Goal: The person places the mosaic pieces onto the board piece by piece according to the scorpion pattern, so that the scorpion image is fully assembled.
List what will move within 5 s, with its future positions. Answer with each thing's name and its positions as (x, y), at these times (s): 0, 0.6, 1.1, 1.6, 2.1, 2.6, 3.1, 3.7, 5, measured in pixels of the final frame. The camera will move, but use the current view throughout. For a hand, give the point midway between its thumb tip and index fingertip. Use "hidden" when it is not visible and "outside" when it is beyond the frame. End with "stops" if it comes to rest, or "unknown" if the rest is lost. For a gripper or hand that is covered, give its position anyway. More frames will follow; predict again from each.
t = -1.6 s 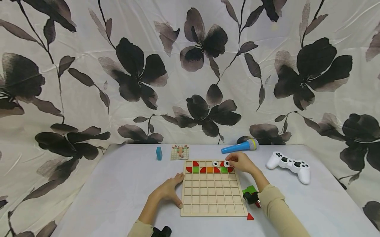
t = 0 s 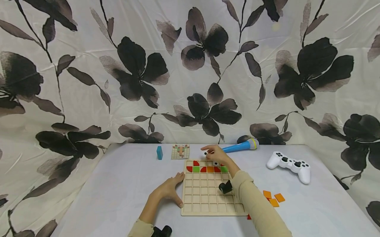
white round eye piece: (205, 153) (207, 154) (203, 160) stops
right hand: (198, 152) (199, 153) (196, 158) (195, 161) (196, 161) (206, 155) (232, 161) (250, 180) (244, 190)

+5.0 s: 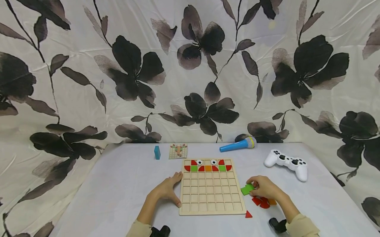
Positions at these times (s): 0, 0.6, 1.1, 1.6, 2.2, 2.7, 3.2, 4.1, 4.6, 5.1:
green square tile: (250, 188) (250, 188) (250, 188) (250, 184) (231, 172) (216, 171) (215, 174) stops
right hand: (242, 188) (243, 188) (243, 187) (244, 181) (226, 168) (210, 168) (209, 173) (231, 175) (237, 191) (239, 190)

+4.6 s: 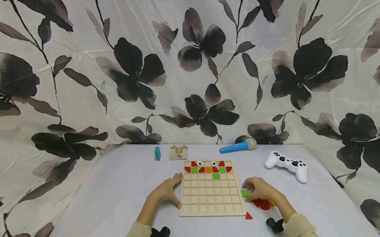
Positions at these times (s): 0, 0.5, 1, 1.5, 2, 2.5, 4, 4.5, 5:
green square tile: (245, 193) (245, 193) (226, 172) (205, 171) (201, 173) (201, 177) stops
right hand: (238, 193) (239, 192) (220, 170) (200, 168) (196, 171) (197, 175) (256, 192) (256, 193) (255, 189)

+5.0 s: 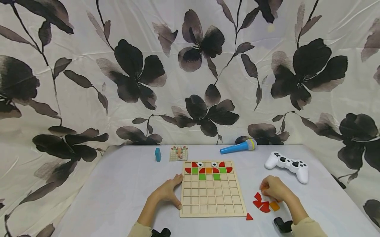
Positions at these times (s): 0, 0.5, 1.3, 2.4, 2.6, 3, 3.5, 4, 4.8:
orange square tile: (265, 192) (228, 172) (209, 175) stops
orange square tile: (278, 197) (278, 197) (278, 197) (278, 197) (278, 197) (278, 197) (279, 197) (274, 191) (223, 177)
right hand: (255, 190) (222, 169) (202, 171) (218, 176) (232, 178) (260, 185) (268, 193) (264, 190) (216, 174)

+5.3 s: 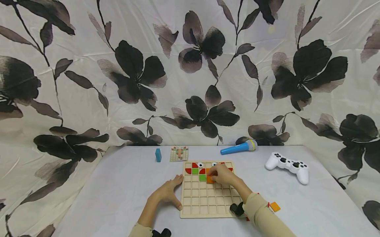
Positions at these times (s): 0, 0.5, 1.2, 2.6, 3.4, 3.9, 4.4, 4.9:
orange square tile: (275, 207) (275, 207) (275, 207) (275, 207) (273, 204) (247, 180) (215, 186) (211, 188)
right hand: (204, 176) (202, 181) (200, 183) (266, 196) (269, 203) (240, 180) (209, 183) (204, 186)

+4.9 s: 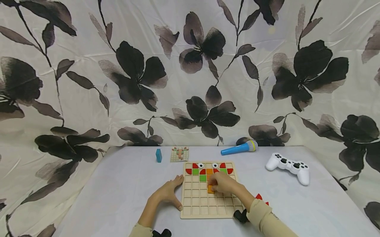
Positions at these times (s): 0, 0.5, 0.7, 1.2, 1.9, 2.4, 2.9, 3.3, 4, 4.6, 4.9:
red quarter-circle tile: (259, 197) (259, 197) (259, 197) (261, 198) (263, 200) (262, 201) (262, 202) (266, 196) (252, 185) (225, 171) (219, 177)
right hand: (204, 186) (207, 193) (210, 196) (244, 192) (255, 202) (254, 202) (255, 201) (258, 196) (245, 185) (220, 169) (214, 174)

